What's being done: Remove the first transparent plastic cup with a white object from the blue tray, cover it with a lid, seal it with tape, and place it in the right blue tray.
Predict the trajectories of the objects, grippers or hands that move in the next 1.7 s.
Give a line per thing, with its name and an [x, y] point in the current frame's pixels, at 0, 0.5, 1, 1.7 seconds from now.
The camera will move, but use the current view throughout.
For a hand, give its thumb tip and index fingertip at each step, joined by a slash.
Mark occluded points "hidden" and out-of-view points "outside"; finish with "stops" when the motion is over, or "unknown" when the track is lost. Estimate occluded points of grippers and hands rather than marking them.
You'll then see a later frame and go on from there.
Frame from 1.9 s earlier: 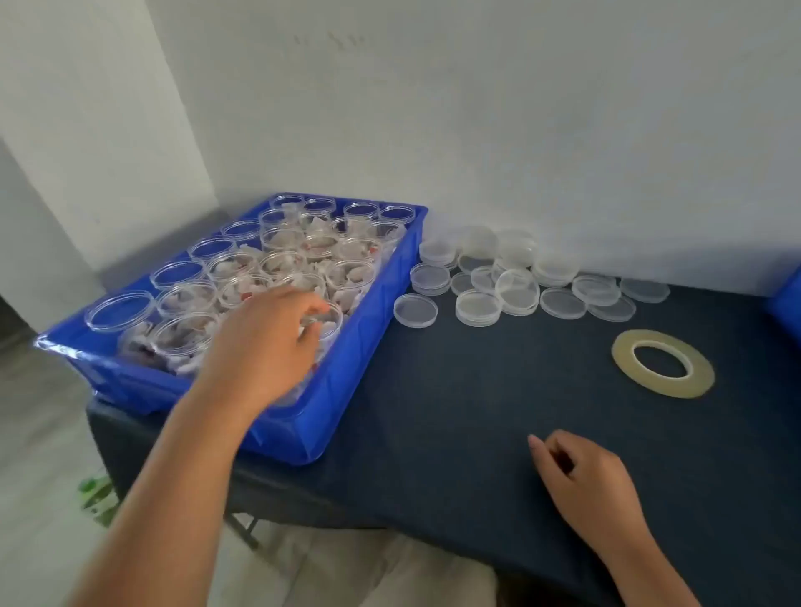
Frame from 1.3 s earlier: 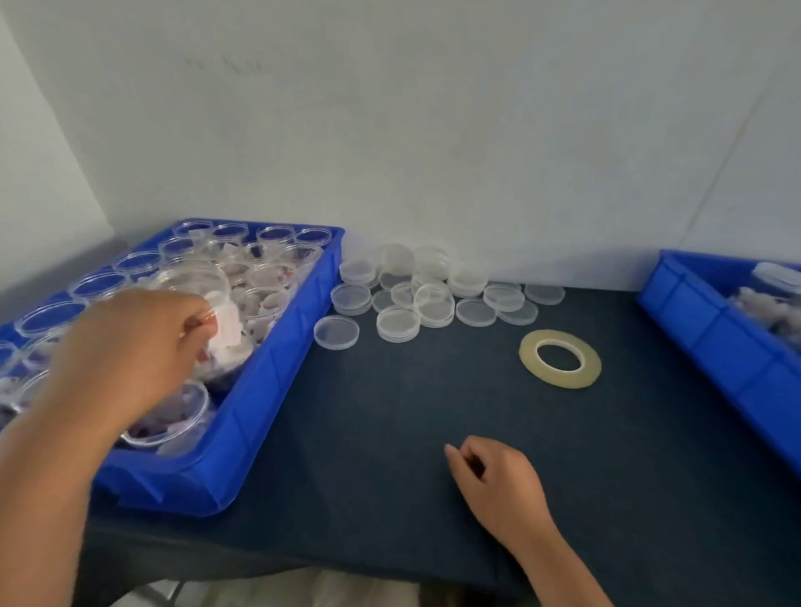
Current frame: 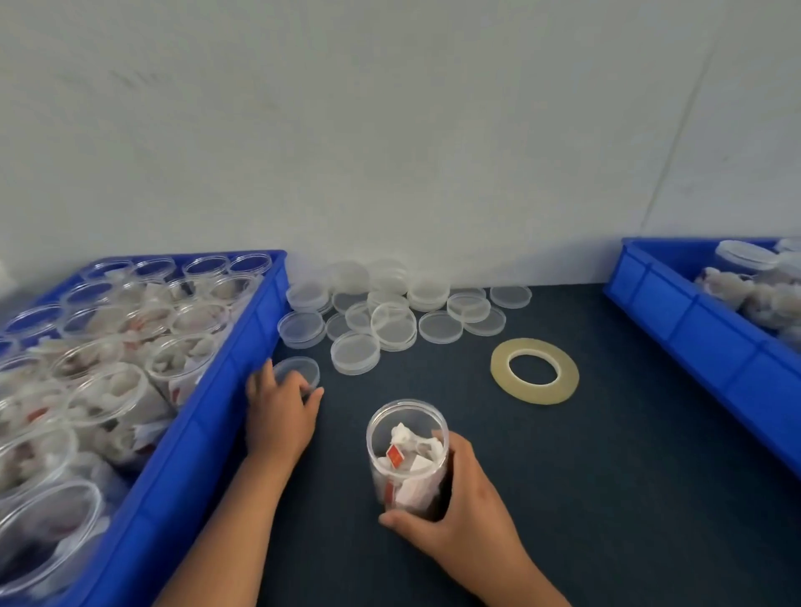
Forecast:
clear plastic cup with white sachets: [408, 462] [409, 462] [405, 495] [416, 500]
translucent round plastic lid: [297, 373] [323, 401] [362, 468] [412, 483]
left hand: [321, 393]/[305, 397] [345, 442]/[318, 363] [393, 498]/[380, 407] [494, 535]/[445, 433]
right hand: [378, 530]/[424, 436] [383, 522]/[423, 431] [378, 552]/[404, 450] [376, 548]/[400, 468]

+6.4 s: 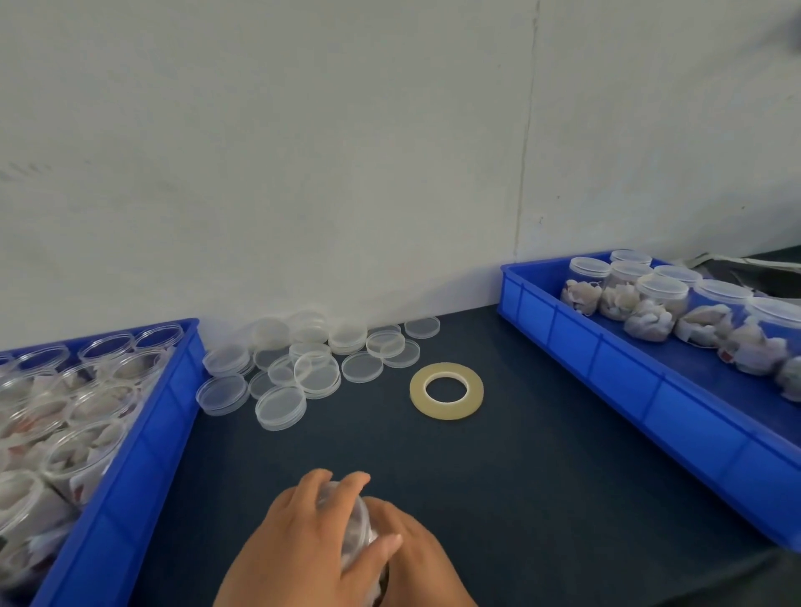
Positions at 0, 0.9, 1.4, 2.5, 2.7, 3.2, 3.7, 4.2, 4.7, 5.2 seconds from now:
clear plastic cup with white sachets: [357, 551] [368, 537] [365, 547] [357, 585] [360, 560] [373, 573] [364, 591] [353, 546] [350, 527] [347, 536]
translucent round plastic lid: [340, 522] [352, 514] [349, 521] [345, 552] [348, 541] [360, 557] [345, 571] [345, 526] [345, 504] [342, 504]
yellowish tape roll: [446, 390] [446, 390] [446, 390] [446, 390] [446, 390] [446, 390] [446, 390] [446, 390] [446, 390] [470, 437]
left hand: [414, 530]/[388, 446] [395, 504]/[385, 454] [404, 537]/[370, 457] [382, 574]/[399, 530] [413, 537]/[384, 481] outside/[365, 480] outside/[353, 480] [416, 567]/[334, 449] [388, 542]/[335, 438] [383, 556]/[330, 434]
right hand: [358, 543]/[348, 485] [331, 599]/[339, 513] [336, 595]/[348, 514] outside/[337, 529] [313, 598]/[335, 515] outside/[373, 513] outside/[353, 525] outside/[351, 490] [392, 483]/[391, 403] [436, 450]/[462, 450]

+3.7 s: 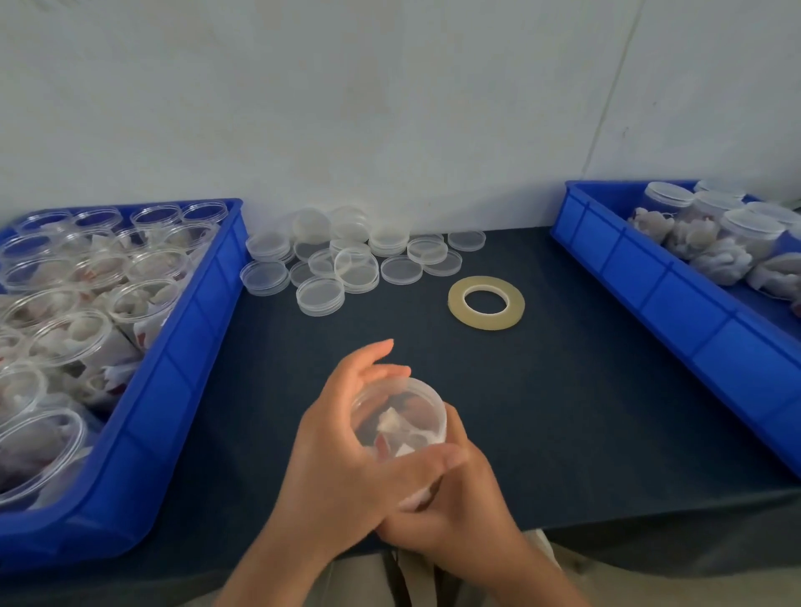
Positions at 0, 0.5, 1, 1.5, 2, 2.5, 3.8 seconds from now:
clear plastic cup with white sachets: [403, 449] [398, 409] [392, 398] [390, 403] [383, 410] stops
translucent round plastic lid: [398, 422] [395, 389] [388, 378] [387, 377] [382, 388] [382, 388] [383, 379]
yellowish tape roll: [486, 302] [486, 302] [486, 302] [509, 345] [492, 417] [485, 455] [500, 401]
left hand: [459, 474]/[407, 349] [458, 435]/[387, 322] [424, 417]/[381, 320] [420, 426]/[378, 315] [471, 423]/[456, 371] [433, 439]/[441, 426] [420, 428]/[347, 358]
right hand: [365, 496]/[396, 396] [359, 457]/[395, 367] [427, 374]/[432, 304] [471, 353]/[496, 358] [486, 465]/[475, 436] [455, 490]/[462, 460] [475, 410]/[464, 425]

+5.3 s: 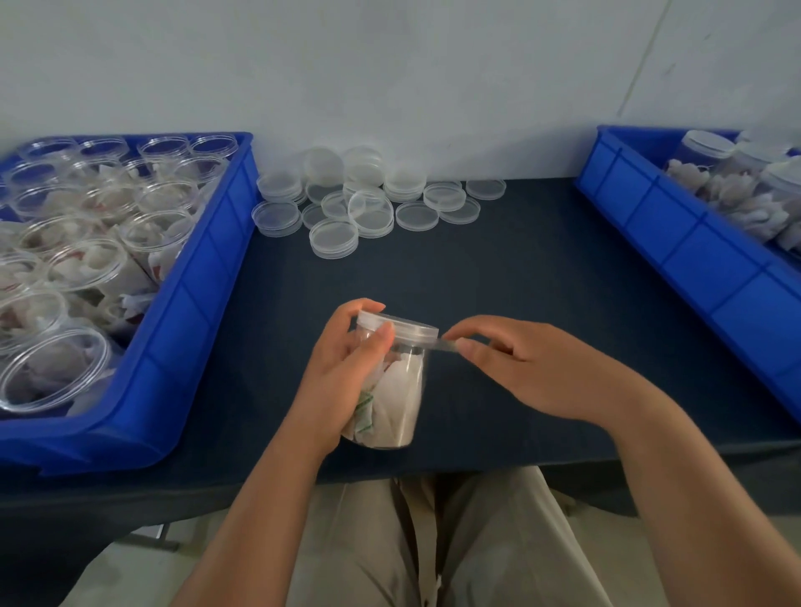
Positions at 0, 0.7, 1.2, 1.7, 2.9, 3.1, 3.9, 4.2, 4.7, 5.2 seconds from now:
clear plastic cup with white sachets: [389, 384] [405, 382] [380, 380] [392, 391] [373, 399] [382, 384] [365, 380] [365, 389] [361, 390] [345, 379]
translucent round plastic lid: [398, 327] [407, 325] [385, 323] [398, 332] [378, 338] [388, 327] [370, 325] [371, 331] [356, 331] [348, 325]
yellowish tape roll: [498, 347] [466, 348] [478, 342] [464, 343] [461, 351] [464, 348] [456, 350] [449, 345] stops
left hand: [386, 326]/[386, 307] [411, 324]/[383, 294] [372, 312]/[364, 306] [359, 315]/[393, 321] [343, 318]/[392, 335] [351, 307]/[372, 289] [382, 320]/[369, 301] [390, 353]/[368, 320] [394, 348]/[349, 316] [382, 346]/[342, 309]
right hand: [457, 338]/[439, 335] [435, 336]/[434, 317] [463, 342]/[449, 316] [440, 337]/[424, 315] [419, 347]/[403, 322] [431, 339]/[421, 319] [432, 347]/[414, 335] [421, 341]/[410, 351] [435, 316]/[428, 342] [427, 348]/[424, 367]

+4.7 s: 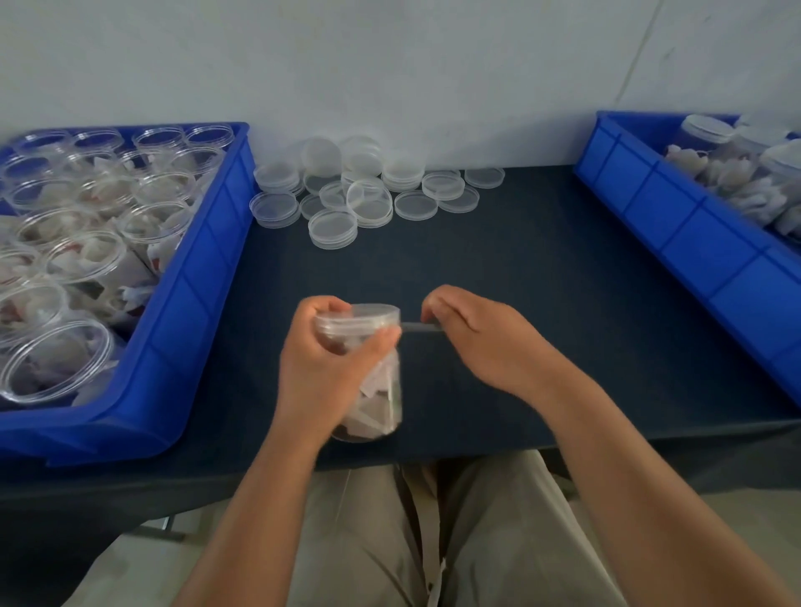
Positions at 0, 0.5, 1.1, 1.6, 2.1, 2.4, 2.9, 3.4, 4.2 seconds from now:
clear plastic cup with white sachets: [364, 375] [348, 365] [374, 389] [372, 376] [404, 393] [402, 401] [547, 337] hidden hidden
translucent round plastic lid: [358, 318] [350, 312] [385, 340] [363, 313] [398, 321] [407, 328] [563, 276] hidden hidden
yellowish tape roll: [452, 330] [453, 329] [487, 320] [469, 318] stops
left hand: [397, 334]/[351, 304] [385, 332]/[344, 296] [428, 375]/[388, 321] [381, 322]/[358, 288] [396, 309]/[395, 304] [397, 312]/[413, 298] [444, 281]/[454, 253] unknown
right hand: [436, 302]/[430, 329] [429, 334]/[426, 353] [439, 323]/[432, 331] [423, 334]/[419, 308] [411, 313]/[386, 290] [439, 325]/[405, 294] [554, 319]/[546, 232] unknown

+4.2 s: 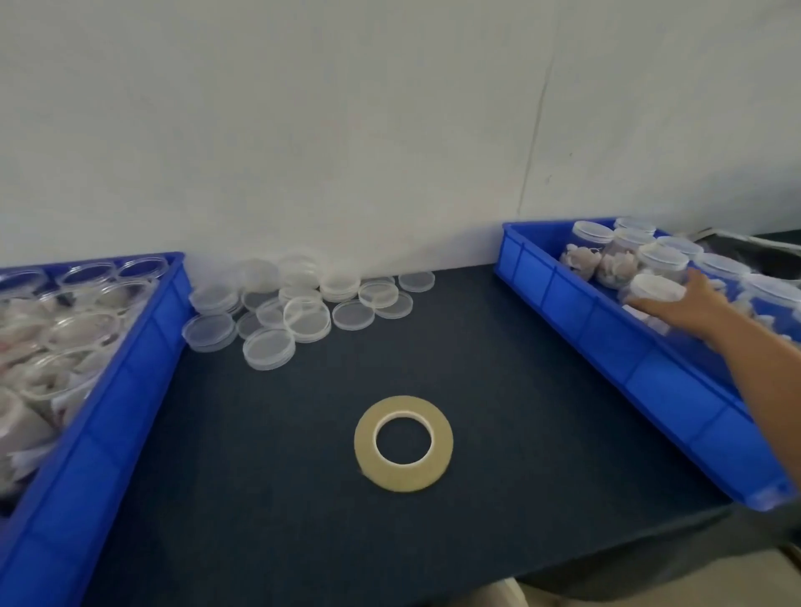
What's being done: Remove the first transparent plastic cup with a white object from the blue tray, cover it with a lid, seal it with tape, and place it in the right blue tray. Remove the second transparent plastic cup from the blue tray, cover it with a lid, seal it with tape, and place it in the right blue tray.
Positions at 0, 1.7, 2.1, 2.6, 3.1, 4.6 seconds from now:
clear plastic cup with white sachets: outside outside outside outside outside [306, 459]
translucent round plastic lid: [307, 315] [307, 315] [307, 315] [307, 315] [307, 315] [268, 348]

